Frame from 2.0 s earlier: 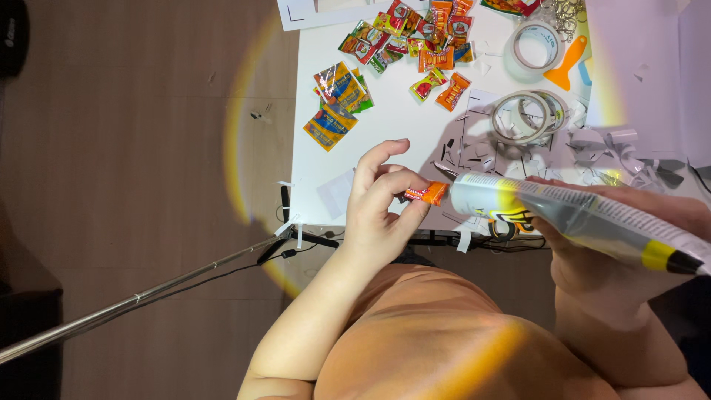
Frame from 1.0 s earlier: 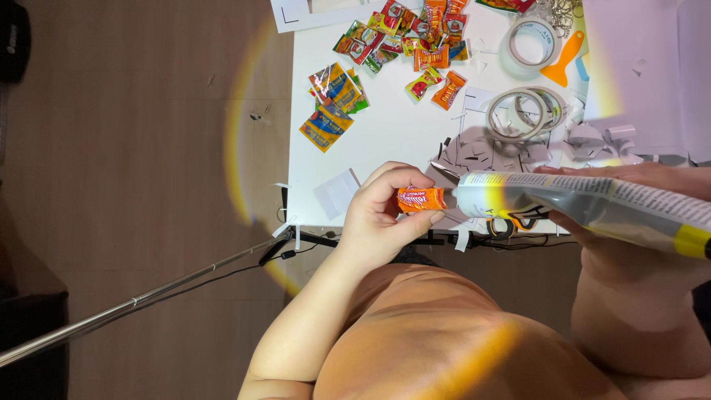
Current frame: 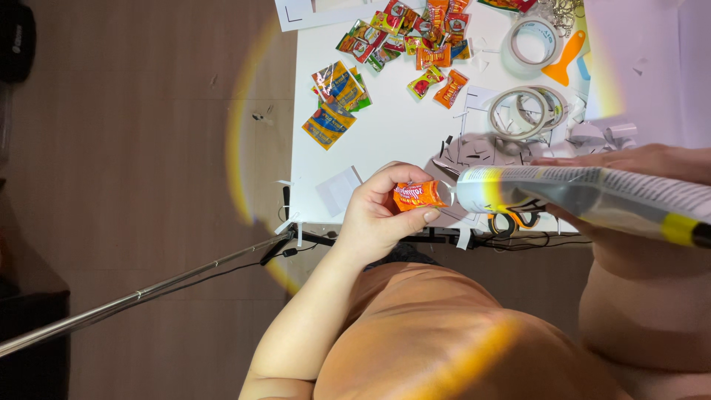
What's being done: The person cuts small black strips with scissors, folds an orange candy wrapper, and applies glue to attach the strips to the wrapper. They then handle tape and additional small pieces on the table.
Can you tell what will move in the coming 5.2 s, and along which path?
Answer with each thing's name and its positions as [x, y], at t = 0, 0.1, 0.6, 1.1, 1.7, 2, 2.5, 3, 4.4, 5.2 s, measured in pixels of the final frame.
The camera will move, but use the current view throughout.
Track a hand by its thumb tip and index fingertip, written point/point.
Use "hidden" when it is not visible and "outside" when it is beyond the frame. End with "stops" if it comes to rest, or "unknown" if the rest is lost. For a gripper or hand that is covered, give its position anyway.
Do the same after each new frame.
orange candy wrapper: [417, 196] [417, 195] [425, 192] [427, 193] [418, 182] [418, 192] [416, 196] [421, 191] [425, 182] [425, 173]
E7000 glue tube: [578, 198] [584, 195] [583, 185] [580, 185] [568, 198] [575, 215] [576, 213] [578, 202] [578, 192] [571, 174]
left hand: [434, 213]/[426, 182] [435, 213]/[428, 181] [442, 213]/[437, 179] [443, 210]/[441, 180] [439, 191]/[416, 178] [434, 183]/[429, 168] [438, 189]/[426, 172] [434, 179]/[427, 171] [429, 167]/[434, 158] [433, 174]/[432, 155]
right hand: [544, 209]/[561, 180] [552, 201]/[559, 167] [542, 181]/[562, 158] [546, 184]/[561, 155] [534, 197]/[543, 169] [554, 223]/[590, 214] [572, 219]/[623, 185] [567, 210]/[630, 181] [557, 189]/[622, 166] [548, 173]/[588, 157]

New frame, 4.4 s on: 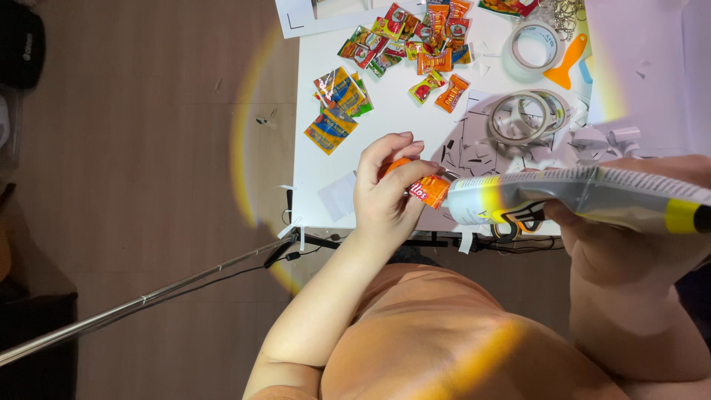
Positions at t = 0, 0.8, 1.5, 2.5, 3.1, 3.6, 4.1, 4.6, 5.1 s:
orange candy wrapper: [425, 188] [425, 178] [417, 171] [412, 112] [407, 108] stops
E7000 glue tube: [578, 199] [571, 181] [619, 149] [576, 140] [560, 147] stops
small black adhesive strip: hidden hidden hidden hidden hidden hidden [437, 209] [464, 217] [440, 215]
left hand: [429, 173]/[434, 164] [433, 180]/[432, 161] [433, 178]/[427, 153] [406, 123]/[417, 102] [397, 216]/[401, 201] [408, 206]/[407, 197] [431, 218]/[435, 214] [418, 203]/[417, 193] [435, 219]/[442, 209]
right hand: [556, 195]/[622, 172] [548, 179]/[588, 163] [686, 126]/[678, 114] [570, 137]/[577, 137] [570, 159]/[587, 149] [439, 196]/[436, 192] [447, 215]/[445, 206] [474, 219]/[471, 210] [448, 218]/[447, 215]

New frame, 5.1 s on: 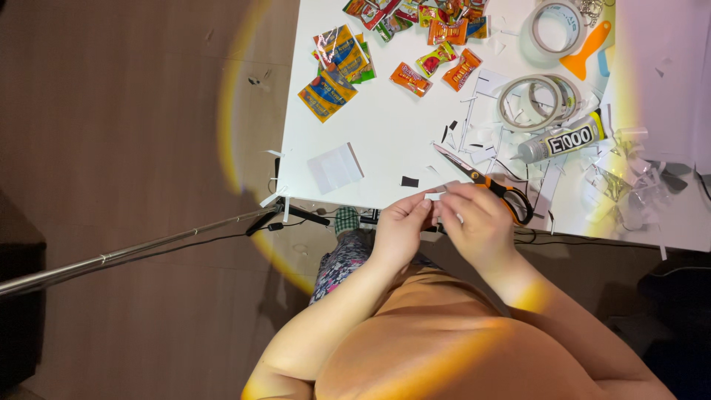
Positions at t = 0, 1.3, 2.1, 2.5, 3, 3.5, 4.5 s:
small black adhesive strip: [433, 197] [408, 203] [432, 200] [432, 196] [447, 207] [447, 205] [419, 207]
left hand: [428, 200]/[436, 191] [405, 208]/[414, 201] [419, 200]/[427, 204] [422, 196]/[427, 192] [442, 204]/[443, 212] [442, 199]/[442, 209] [412, 206]/[417, 211]
right hand: [441, 200]/[441, 197] [413, 203]/[412, 203] [451, 193]/[447, 196] [478, 193]/[469, 191] [446, 212]/[442, 206] [448, 209]/[442, 206] [429, 215]/[416, 212]

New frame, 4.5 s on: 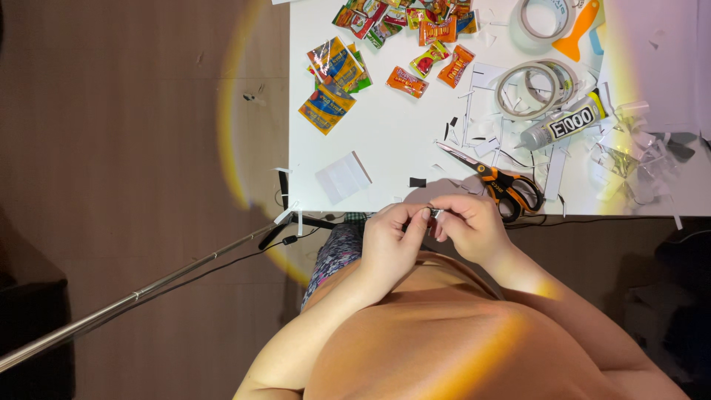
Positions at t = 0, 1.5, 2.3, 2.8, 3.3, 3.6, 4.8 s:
small black adhesive strip: [431, 210] [447, 209] [451, 201] [450, 194] [444, 187] [410, 158] [407, 157]
small black adhesive strip: [418, 182] [418, 182] [418, 182] [418, 182] [418, 182] [418, 182] [436, 183]
left hand: [425, 210]/[430, 215] [440, 208]/[439, 215] [444, 201]/[445, 209] [439, 189]/[442, 193] [434, 183]/[435, 186] [404, 157]/[402, 156] [424, 180]/[432, 176]
right hand: [442, 216]/[429, 215] [450, 211]/[443, 219] [461, 199]/[452, 197] [463, 199]/[459, 195] [486, 178]/[480, 178] [471, 193]/[468, 197] [439, 186]/[440, 179]

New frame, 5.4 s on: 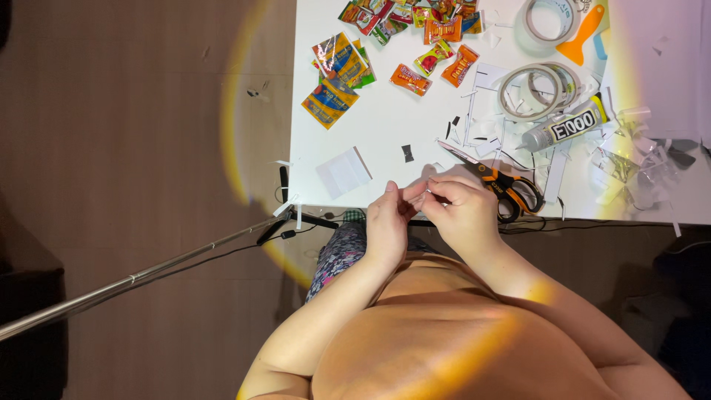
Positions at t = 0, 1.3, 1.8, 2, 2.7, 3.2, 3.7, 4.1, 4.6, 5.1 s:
small black adhesive strip: [428, 192] [433, 193] [434, 199] [438, 200] [448, 193] [441, 187] [449, 190] [444, 186] [445, 184] [438, 186]
left hand: [390, 179]/[423, 180] [424, 199]/[411, 174] [427, 203]/[419, 171] [428, 204]/[420, 177] [436, 199]/[427, 177] [431, 192]/[415, 174] [440, 194]/[425, 179] [435, 193]/[422, 176] stops
right hand: [427, 191]/[429, 184] [440, 197]/[432, 185] [438, 194]/[430, 191] [447, 195]/[436, 192] [449, 194]/[443, 187] [444, 197]/[439, 186] [453, 190]/[443, 186] [452, 183]/[445, 171] [453, 184]/[450, 180] [457, 191]/[443, 183]

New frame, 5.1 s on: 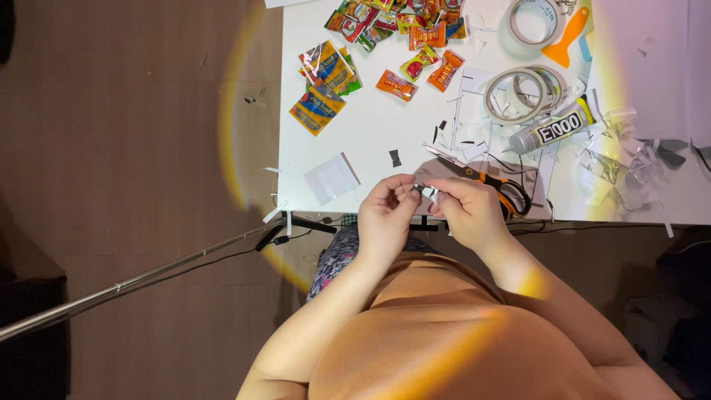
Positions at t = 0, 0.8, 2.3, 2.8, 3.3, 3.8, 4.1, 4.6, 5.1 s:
small black adhesive strip: [421, 190] [428, 200] [433, 201] [429, 197] [433, 199] [431, 201] [431, 207] [421, 197] [408, 169]
white backing paper piece: [431, 194] [434, 206] [461, 201] [461, 198] [456, 202] [478, 187] [450, 213] [482, 179] hidden
left hand: [416, 194]/[413, 180] [422, 204]/[419, 194] [428, 204]/[428, 197] [423, 198]/[421, 190] [423, 201]/[424, 194] [419, 201]/[402, 177] [427, 208]/[416, 176] [417, 196]/[418, 189] [413, 185]/[412, 183]
right hand: [441, 195]/[426, 187] [437, 201]/[426, 193] [441, 201]/[433, 205] [433, 207]/[430, 205] [444, 198]/[437, 196] [467, 177]/[462, 177] [445, 200]/[441, 203] [475, 189]/[474, 194] [485, 196]/[477, 196]

